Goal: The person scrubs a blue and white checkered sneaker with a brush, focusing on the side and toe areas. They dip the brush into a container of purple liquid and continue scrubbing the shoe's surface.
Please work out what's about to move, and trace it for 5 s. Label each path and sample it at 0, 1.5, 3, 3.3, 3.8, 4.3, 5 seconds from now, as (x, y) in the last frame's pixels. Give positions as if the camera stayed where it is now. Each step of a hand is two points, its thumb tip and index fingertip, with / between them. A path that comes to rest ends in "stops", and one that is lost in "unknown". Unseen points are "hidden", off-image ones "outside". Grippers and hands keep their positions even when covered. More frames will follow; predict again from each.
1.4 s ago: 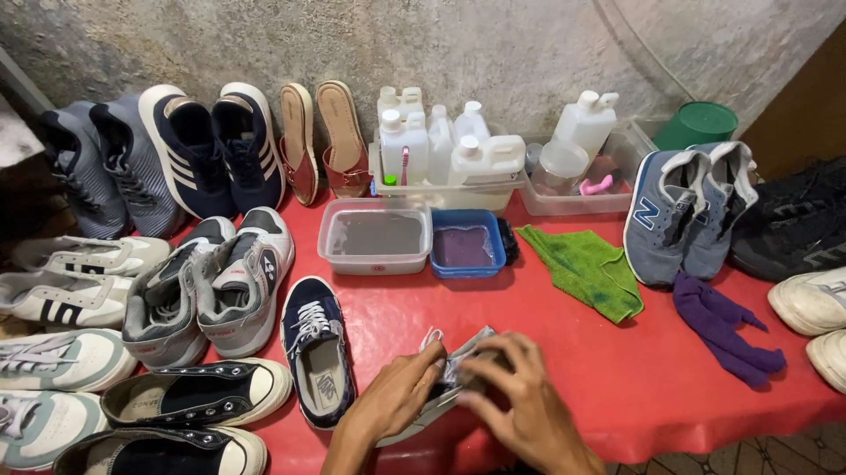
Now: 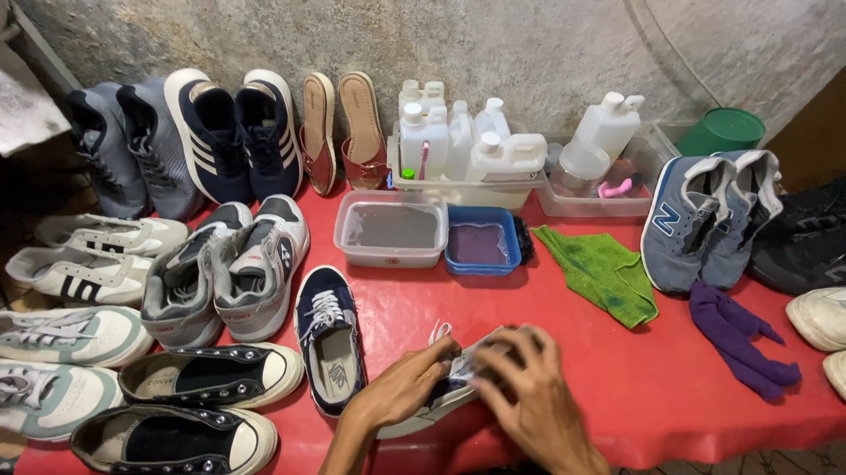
navy checkered sneaker: (436, 391) (455, 397) (453, 399) (450, 400) (447, 397) (449, 395) (452, 402)
wooden shoe brush: (494, 364) (508, 375) (497, 383) (488, 386) (500, 381) (518, 365) (520, 372)
left hand: (448, 362)/(461, 353) (460, 378)/(460, 350) (460, 366)/(452, 366) (458, 364)/(449, 368) (457, 362)/(446, 367) (456, 358)/(444, 368) (482, 385)/(468, 381)
right hand: (471, 382)/(472, 358) (482, 398)/(492, 363) (470, 421)/(473, 384) (460, 430)/(461, 391) (476, 404)/(478, 373) (496, 379)/(501, 352) (492, 391)/(502, 359)

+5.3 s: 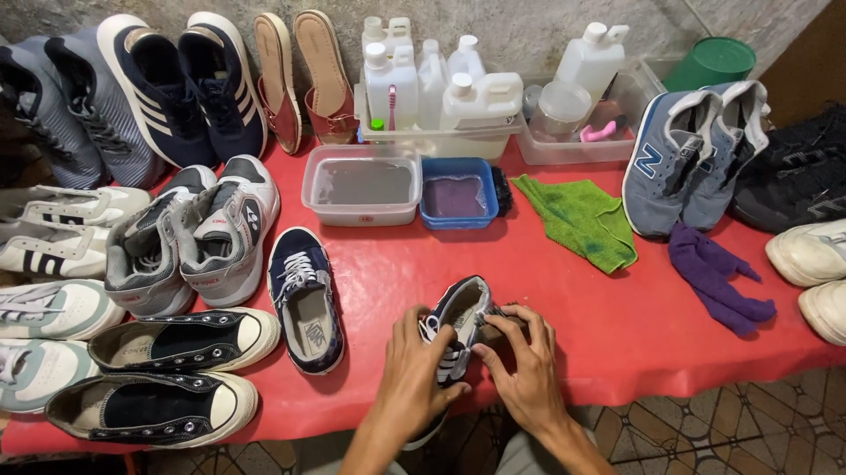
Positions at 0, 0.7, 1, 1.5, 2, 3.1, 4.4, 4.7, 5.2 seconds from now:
navy checkered sneaker: (443, 356) (431, 342) (428, 336) (422, 330) (422, 333) (429, 326) (431, 322) stops
wooden shoe brush: (501, 330) (518, 338) (503, 307) (479, 313) (457, 326) (475, 319) (508, 290) (504, 283) (496, 295)
left hand: (465, 390)/(450, 342) (439, 367)/(439, 331) (435, 360)/(442, 305) (443, 350)/(445, 299) (433, 354)/(443, 317) (437, 348)/(443, 309) (440, 351)/(442, 311) (442, 346)/(450, 309) (453, 342)/(452, 306)
right hand: (477, 347)/(487, 318) (498, 367)/(512, 332) (474, 334)/(485, 299) (453, 340)/(458, 308) (435, 364)/(436, 329) (456, 341)/(456, 315) (490, 305)/(488, 286) (483, 291)/(483, 275) (478, 316)/(481, 291)

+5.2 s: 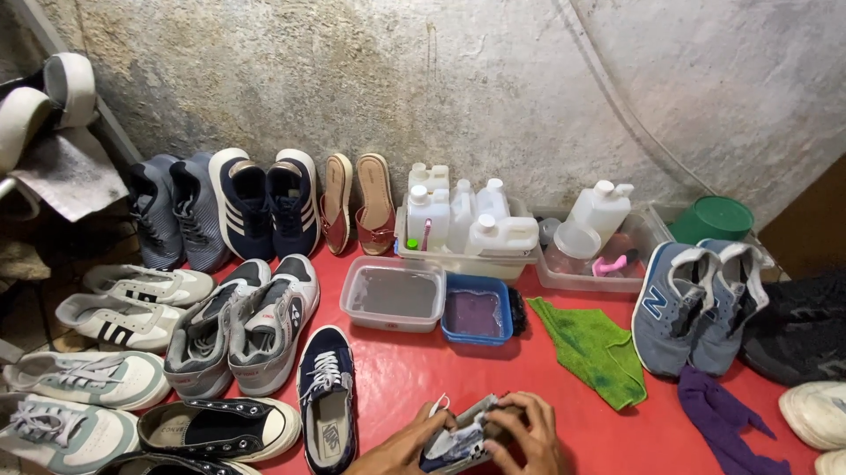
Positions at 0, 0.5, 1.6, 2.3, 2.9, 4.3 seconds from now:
wooden shoe brush: (504, 424) (509, 438) (509, 442) (516, 433) (502, 443) (510, 434)
right hand: (485, 443)/(490, 417) (489, 459)/(492, 433) (491, 459)/(491, 433) (496, 440)/(501, 422) (482, 466)/(486, 441) (492, 448)/(492, 426)

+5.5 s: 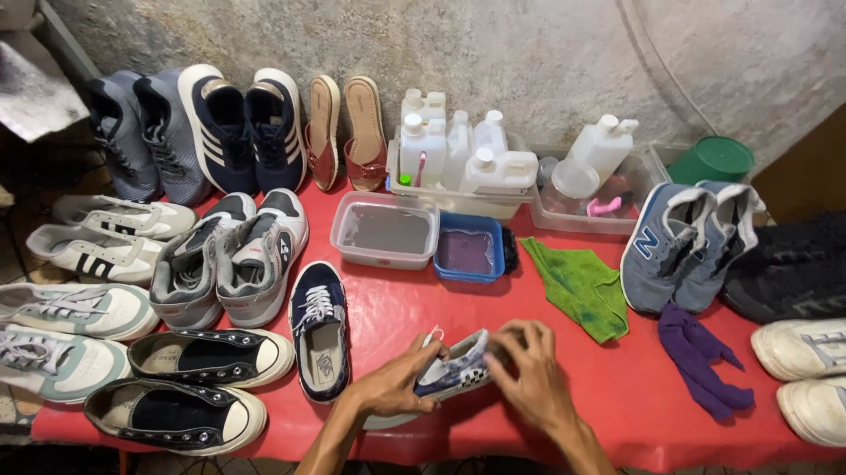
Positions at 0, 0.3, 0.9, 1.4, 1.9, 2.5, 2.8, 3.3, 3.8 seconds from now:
wooden shoe brush: (510, 348) (510, 350) (514, 337) (517, 335) (496, 350) (497, 356) (496, 356) (476, 364) (461, 372)
left hand: (433, 406)/(446, 368) (434, 405)/(448, 367) (433, 404)/(449, 363) (434, 405)/(448, 366) (437, 405)/(447, 363) (436, 406)/(448, 360) (439, 405)/(447, 359) (436, 405)/(447, 343) (436, 406)/(451, 356)
right hand: (485, 359)/(489, 342) (490, 370)/(489, 355) (497, 345)/(502, 318) (486, 360)/(505, 327) (469, 374)/(488, 344) (470, 383)/(491, 351) (467, 380)/(493, 350) (449, 399)/(470, 364) (435, 412)/(456, 376)

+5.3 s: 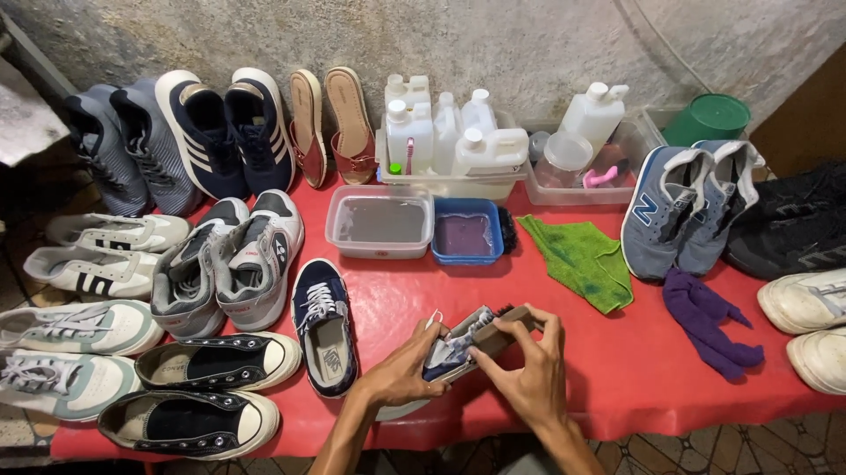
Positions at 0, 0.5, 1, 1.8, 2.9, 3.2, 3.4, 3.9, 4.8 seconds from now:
wooden shoe brush: (502, 331) (485, 346) (490, 343) (505, 337) (507, 320) (505, 324) (518, 317) (504, 342) (496, 341)
right hand: (475, 353)/(495, 327) (463, 377)/(480, 343) (467, 374)/(487, 340) (491, 367)/(505, 337) (490, 344)/(504, 317) (491, 349)/(502, 319) (498, 337)/(515, 311) (476, 366)/(497, 336) (466, 362)/(490, 334)

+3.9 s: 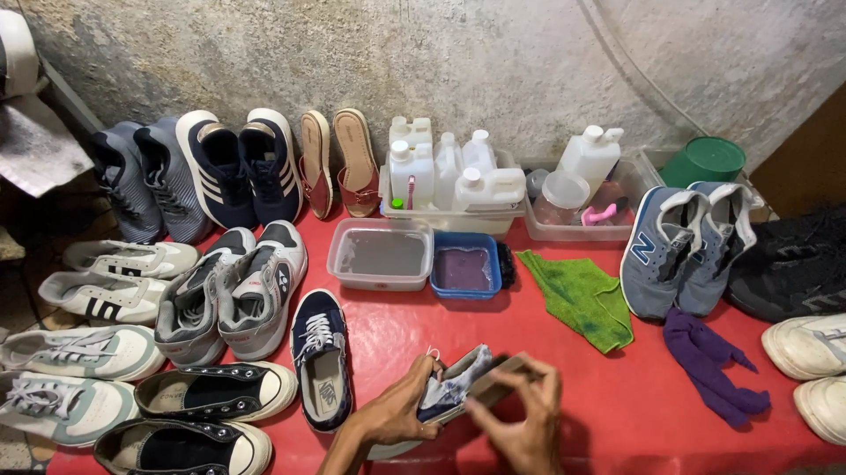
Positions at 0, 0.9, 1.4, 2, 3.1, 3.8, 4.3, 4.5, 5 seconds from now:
wooden shoe brush: (498, 381) (490, 380) (486, 379) (500, 369) (508, 370) (508, 368) (512, 358) (511, 355) (499, 352)
left hand: (439, 429)/(442, 386) (438, 427)/(437, 385) (440, 429)/(438, 352) (440, 428)/(439, 360) (436, 427)/(438, 380) (438, 430)/(442, 380) (440, 426)/(440, 381) (436, 426)/(432, 350) (438, 429)/(442, 381)
right hand: (470, 405)/(491, 376) (459, 401)/(483, 373) (454, 405)/(473, 376) (474, 388)/(495, 363) (488, 392)/(513, 365) (490, 387)/(508, 363) (495, 366)/(510, 347) (493, 364)/(509, 343) (487, 368)/(496, 344)

